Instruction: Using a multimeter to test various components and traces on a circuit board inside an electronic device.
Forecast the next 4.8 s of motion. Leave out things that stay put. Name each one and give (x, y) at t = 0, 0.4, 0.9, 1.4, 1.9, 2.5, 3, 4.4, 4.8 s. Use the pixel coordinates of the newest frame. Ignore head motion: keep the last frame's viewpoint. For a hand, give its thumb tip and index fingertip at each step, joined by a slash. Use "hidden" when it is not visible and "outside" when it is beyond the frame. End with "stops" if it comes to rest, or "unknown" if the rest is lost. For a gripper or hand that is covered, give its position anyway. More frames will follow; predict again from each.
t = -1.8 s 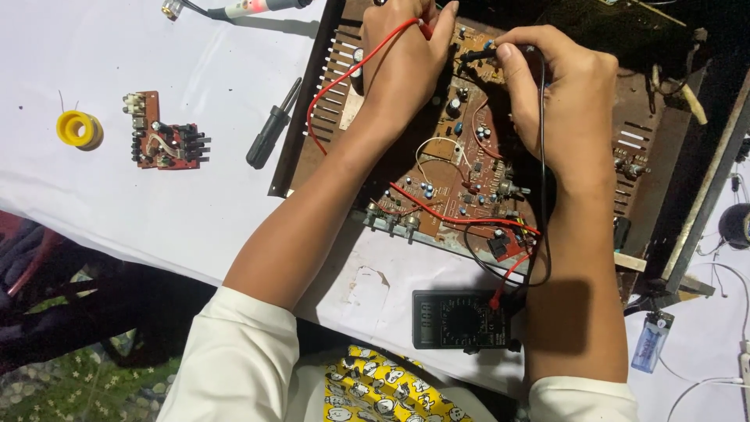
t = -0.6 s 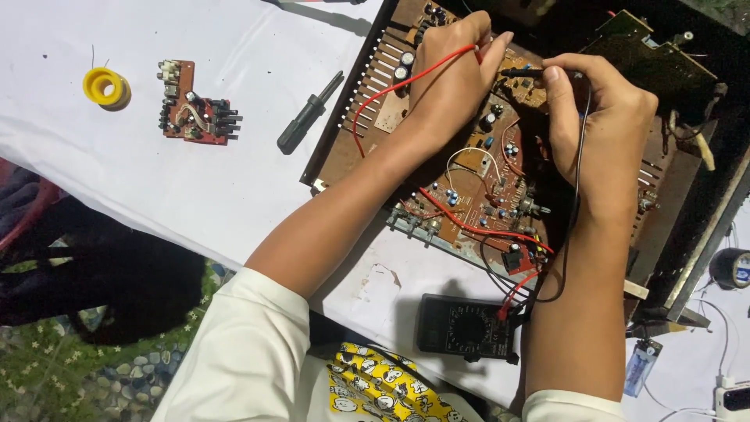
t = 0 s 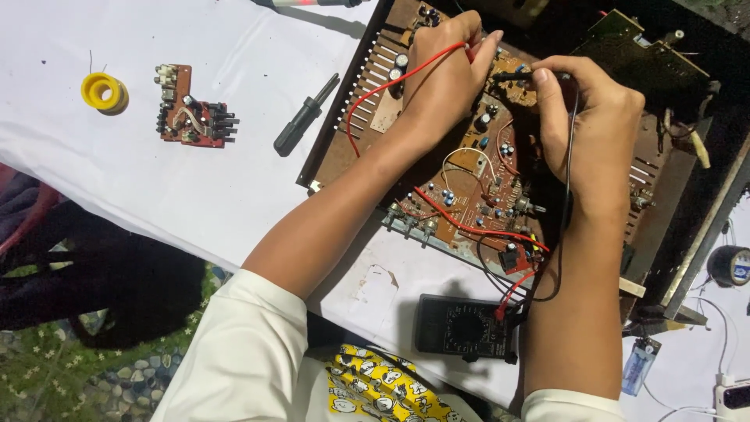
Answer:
red multimeter probe: (470, 53) (470, 53) (472, 53) (466, 54) (467, 54) (458, 50) (462, 50) (467, 39) (470, 36)
black multimeter probe: (517, 76) (516, 76) (519, 75) (518, 73) (519, 75) (508, 74) (510, 73) (508, 62) (508, 65)
left hand: (500, 32)/(472, 60) (499, 32)/(471, 61) (501, 32)/(473, 60) (500, 31)/(472, 59) (501, 31)/(473, 60) (489, 26)/(461, 55) (490, 25)/(460, 55) (492, 14)/(473, 30) (491, 15)/(475, 21)
right hand: (541, 69)/(534, 72) (541, 69)/(534, 72) (545, 69)/(535, 71) (543, 69)/(535, 71) (544, 70)/(535, 72) (532, 70)/(523, 69) (533, 69)/(524, 68) (523, 71)/(515, 59) (520, 73)/(516, 59)

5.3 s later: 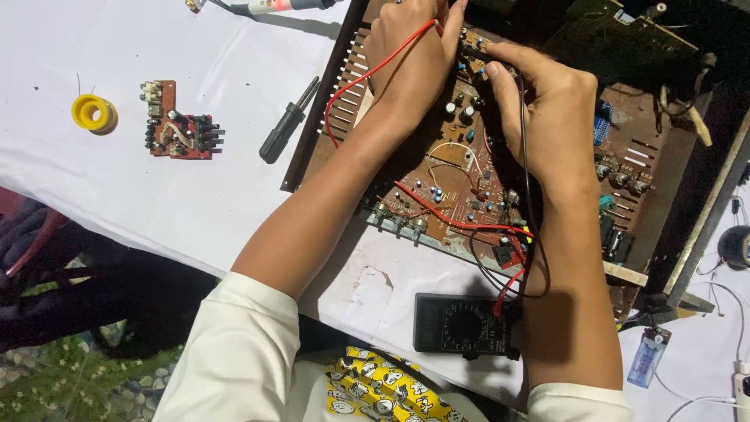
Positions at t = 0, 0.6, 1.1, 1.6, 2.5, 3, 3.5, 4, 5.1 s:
red multimeter probe: (439, 28) (434, 27) (436, 26) (433, 35) (446, 34) (470, 46) (467, 61) (473, 47) (483, 51)
black multimeter probe: (478, 55) (518, 51) (543, 49) (556, 52) (568, 53) (565, 56) (560, 56) (555, 58) (546, 58)
left hand: (462, 1)/(440, 23) outside/(434, 30) outside/(442, 36) (474, 1)/(436, 45) (483, 20)/(472, 50) (472, 13)/(459, 43) (472, 12)/(456, 54) (454, 3)/(457, 32) outside/(468, 33)
right hand: (492, 63)/(487, 49) (541, 58)/(535, 48) (573, 49)/(564, 41) (586, 49)/(576, 45) (598, 48)/(590, 45) (595, 50)/(587, 46) (587, 52)/(578, 47) (582, 52)/(575, 45) (568, 51)/(563, 46)

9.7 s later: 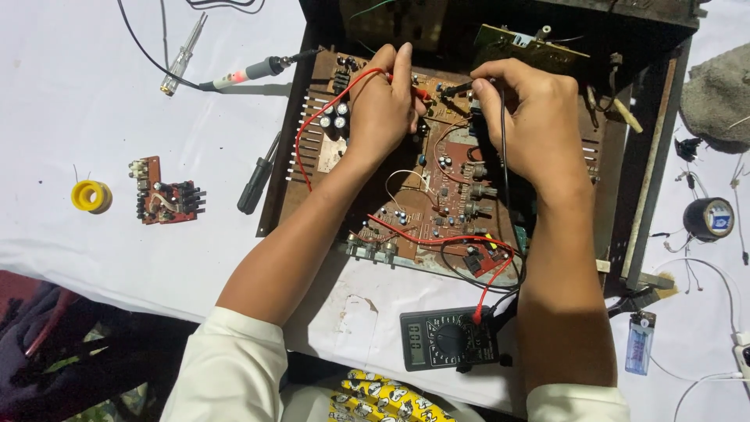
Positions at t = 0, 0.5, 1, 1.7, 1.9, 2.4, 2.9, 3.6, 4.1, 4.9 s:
red multimeter probe: (417, 91) (417, 91) (416, 89) (408, 89) (409, 91) (408, 91) (403, 89) stops
left hand: (410, 47)/(405, 83) (408, 49)/(404, 83) (405, 47)/(407, 78) (395, 47)/(396, 82) (396, 50)/(396, 80) (395, 51)/(396, 80) (391, 48)/(391, 80) (393, 50)/(392, 80) (389, 49)/(390, 80) (385, 50)/(385, 82)

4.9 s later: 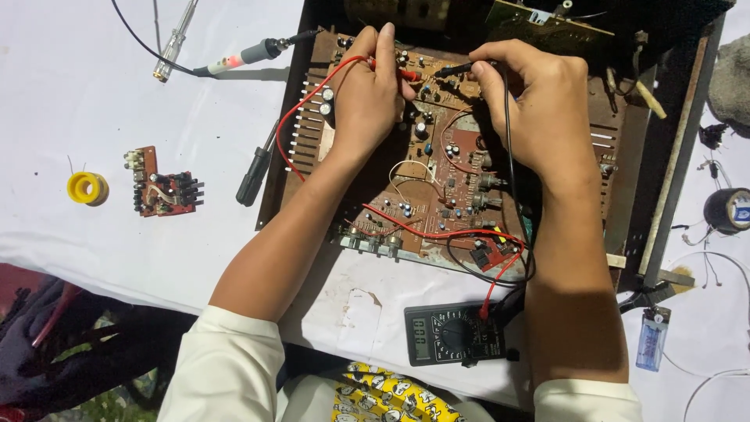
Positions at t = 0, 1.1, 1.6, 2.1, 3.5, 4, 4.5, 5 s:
red multimeter probe: (405, 74) (408, 75) (410, 75) (408, 75) (405, 73) (425, 64) (439, 70) (438, 71)
black multimeter probe: (457, 69) (458, 70) (458, 70) (458, 69) (462, 64) (489, 57) (476, 64) (477, 65)
left hand: (388, 31)/(389, 66) (391, 32)/(393, 67) (394, 32)/(393, 68) (392, 32)/(390, 70) (385, 29)/(388, 68) (410, 22)/(413, 57) (430, 28)/(424, 61) (427, 30)/(422, 62)
right hand: (479, 63)/(472, 62) (477, 63)/(471, 62) (477, 65)/(471, 64) (477, 65)/(471, 61) (481, 61)/(475, 56) (510, 55)/(503, 52) (496, 57)/(490, 56) (497, 56)/(492, 54)

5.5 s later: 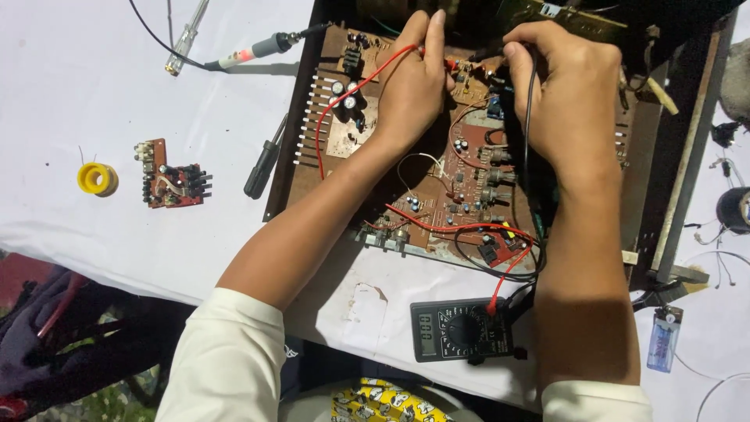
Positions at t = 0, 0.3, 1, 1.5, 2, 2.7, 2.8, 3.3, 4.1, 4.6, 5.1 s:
red multimeter probe: (450, 63) (446, 62) (472, 65) stops
black multimeter probe: (491, 52) (497, 47) (514, 61) (528, 52) (518, 58) (519, 58) (516, 59) (518, 59) (517, 59) (518, 58) (532, 51)
left hand: (441, 21)/(437, 56) (439, 21)/(434, 57) (468, 21)/(459, 60) (468, 24)/(464, 57) (469, 24)/(462, 59) (467, 27)/(465, 59) (467, 25)/(463, 61) (468, 24)/(463, 61) (470, 27)/(466, 58) (469, 25)/(464, 61) (471, 37)/(463, 72)
right hand: (513, 40)/(506, 40) (521, 42)/(512, 40) (537, 49)/(530, 49) (554, 39)/(546, 42) (538, 47)/(530, 48) (541, 47)/(531, 49) (539, 46)/(529, 49) (541, 46)/(529, 50) (539, 45)/(529, 47) (539, 47)/(528, 49) (555, 41)/(545, 43)

